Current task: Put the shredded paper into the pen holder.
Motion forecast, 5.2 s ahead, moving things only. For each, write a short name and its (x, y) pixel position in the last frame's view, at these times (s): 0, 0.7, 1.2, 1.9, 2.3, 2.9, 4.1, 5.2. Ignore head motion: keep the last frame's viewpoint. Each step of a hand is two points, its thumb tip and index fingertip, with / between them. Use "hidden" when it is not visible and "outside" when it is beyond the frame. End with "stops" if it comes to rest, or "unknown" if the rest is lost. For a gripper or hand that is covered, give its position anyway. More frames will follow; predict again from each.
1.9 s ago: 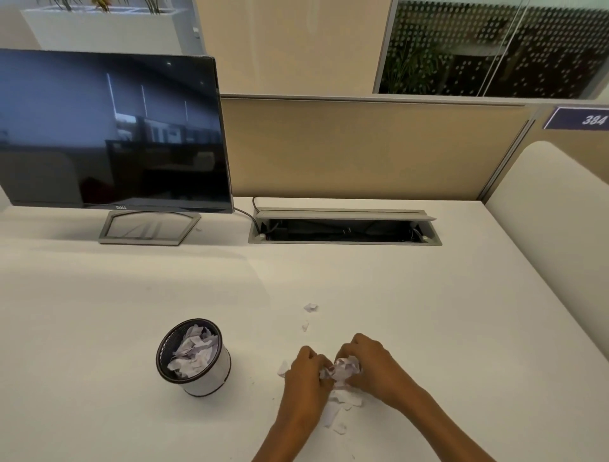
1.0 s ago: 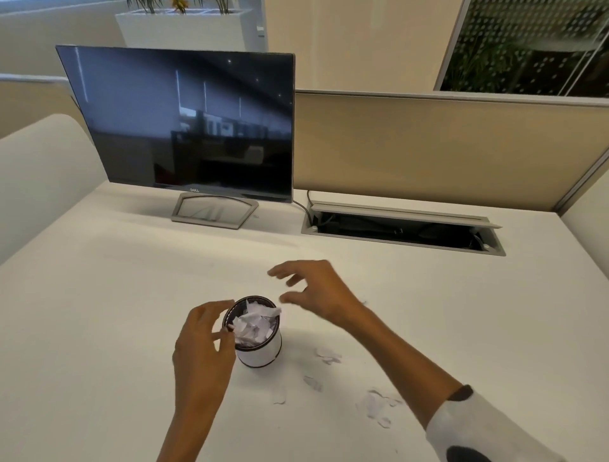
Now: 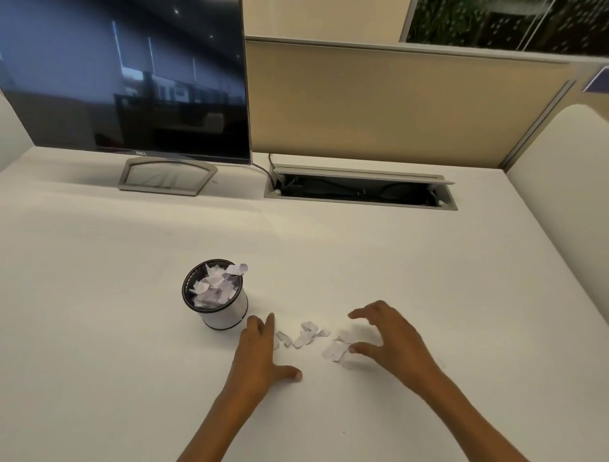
small bunch of shredded paper: (310, 336) (328, 343) (242, 283) (217, 282) stops
small white paper scrap: hidden hidden (310, 332) (310, 332) (339, 338) (387, 349) hidden hidden
left hand: (305, 371)/(273, 310) (324, 344)/(323, 337) (236, 284)/(242, 280) (206, 369)/(228, 361) (270, 327)/(282, 292) (281, 361)/(292, 357) (183, 282)/(198, 261) (232, 321)/(210, 288)
right hand: (346, 348)/(349, 313) (329, 351)/(326, 338) (242, 285)/(237, 276) (293, 305)/(285, 288) (336, 377)/(312, 353) (393, 348)/(389, 345) (225, 272)/(213, 265) (241, 277)/(233, 264)

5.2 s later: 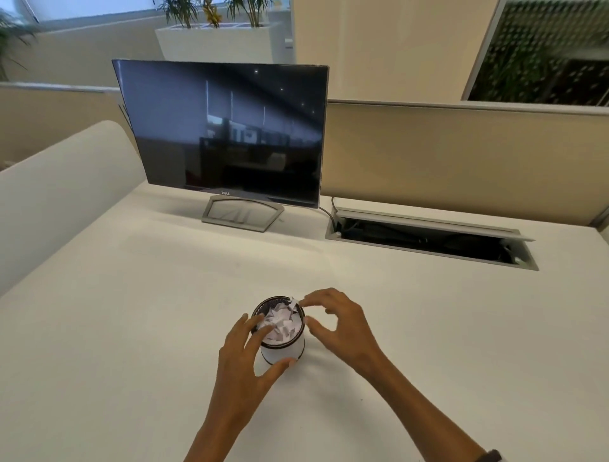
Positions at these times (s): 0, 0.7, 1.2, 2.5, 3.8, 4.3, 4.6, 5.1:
black and white pen holder: (280, 331) (280, 331) (245, 346) (289, 328) (289, 328) (290, 328) (284, 314) (276, 268)
left hand: (295, 361)/(276, 324) (283, 354)/(280, 330) (250, 365)/(243, 364) (296, 349)/(284, 333) (282, 368)/(291, 339) (282, 350)/(268, 317) (277, 337)/(263, 306) (270, 275)/(258, 250)
right hand: (306, 318)/(300, 304) (276, 344)/(275, 329) (314, 308)/(301, 303) (300, 318)/(289, 318) (273, 362)/(278, 327) (294, 342)/(299, 298) (300, 328)/(297, 282) (286, 268)/(291, 235)

